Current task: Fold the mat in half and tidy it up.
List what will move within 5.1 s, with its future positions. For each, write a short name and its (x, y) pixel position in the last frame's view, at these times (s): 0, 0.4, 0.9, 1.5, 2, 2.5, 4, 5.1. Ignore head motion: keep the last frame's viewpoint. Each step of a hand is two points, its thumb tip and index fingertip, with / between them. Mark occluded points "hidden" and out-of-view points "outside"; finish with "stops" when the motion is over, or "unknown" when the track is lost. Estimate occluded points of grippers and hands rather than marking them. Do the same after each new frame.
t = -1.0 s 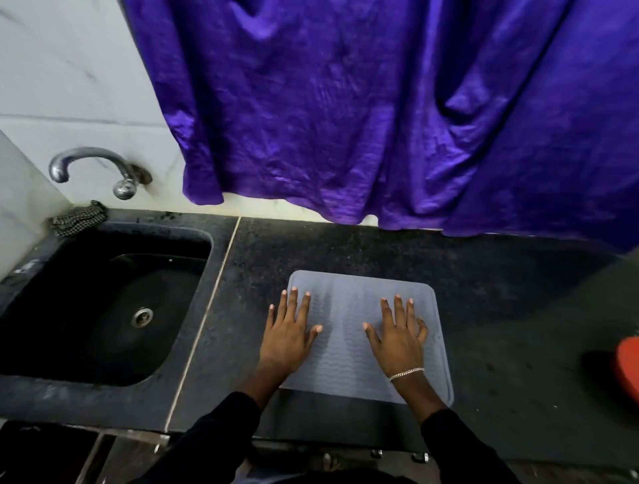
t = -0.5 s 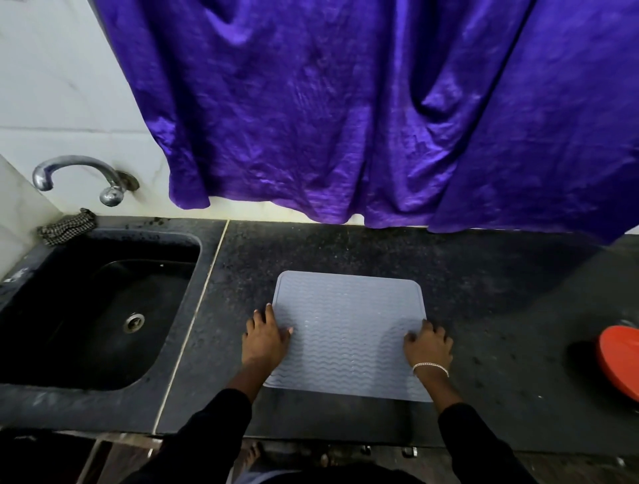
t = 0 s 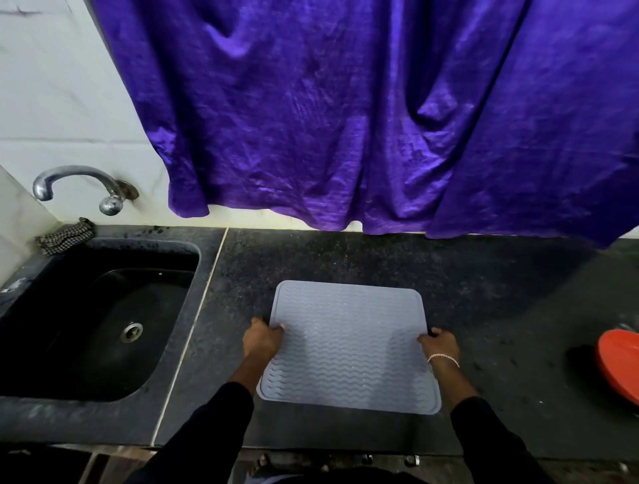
left hand: (279, 327)/(262, 325) (284, 328)/(278, 327) (287, 313)/(290, 316) (319, 303)/(312, 309) (334, 307)/(331, 310) (337, 306)/(334, 313) (344, 316)/(334, 315) (331, 305)/(324, 311)
right hand: (422, 342)/(429, 337) (418, 335)/(417, 327) (402, 317)/(400, 302) (359, 313)/(356, 311) (338, 314)/(337, 312) (337, 316)/(331, 305) (335, 334)/(335, 312) (336, 332)/(337, 318)

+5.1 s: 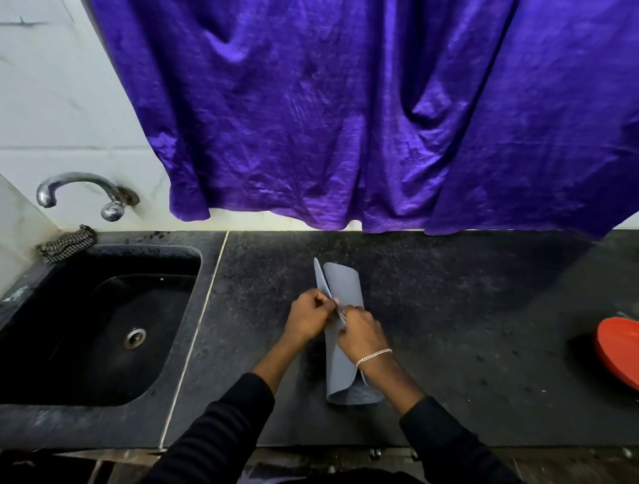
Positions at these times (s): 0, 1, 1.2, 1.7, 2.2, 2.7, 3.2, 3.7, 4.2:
gray silicone mat: (345, 336) (297, 321) (273, 313) (246, 308) (250, 297) (253, 305) (257, 305) (254, 302) (251, 308)
left hand: (334, 302)/(328, 307) (263, 288)/(267, 287) (240, 287)/(241, 285) (214, 290)/(213, 287) (219, 283)/(218, 280) (216, 304)/(221, 293) (220, 304)/(228, 292) (226, 333)/(225, 330) (220, 350)/(218, 348)
right hand: (341, 328)/(341, 314) (317, 302)/(299, 292) (300, 292)/(282, 289) (274, 289)/(261, 285) (278, 283)/(265, 278) (262, 280)/(262, 284) (264, 279)/(259, 280) (257, 260)/(254, 255) (241, 311)/(249, 305)

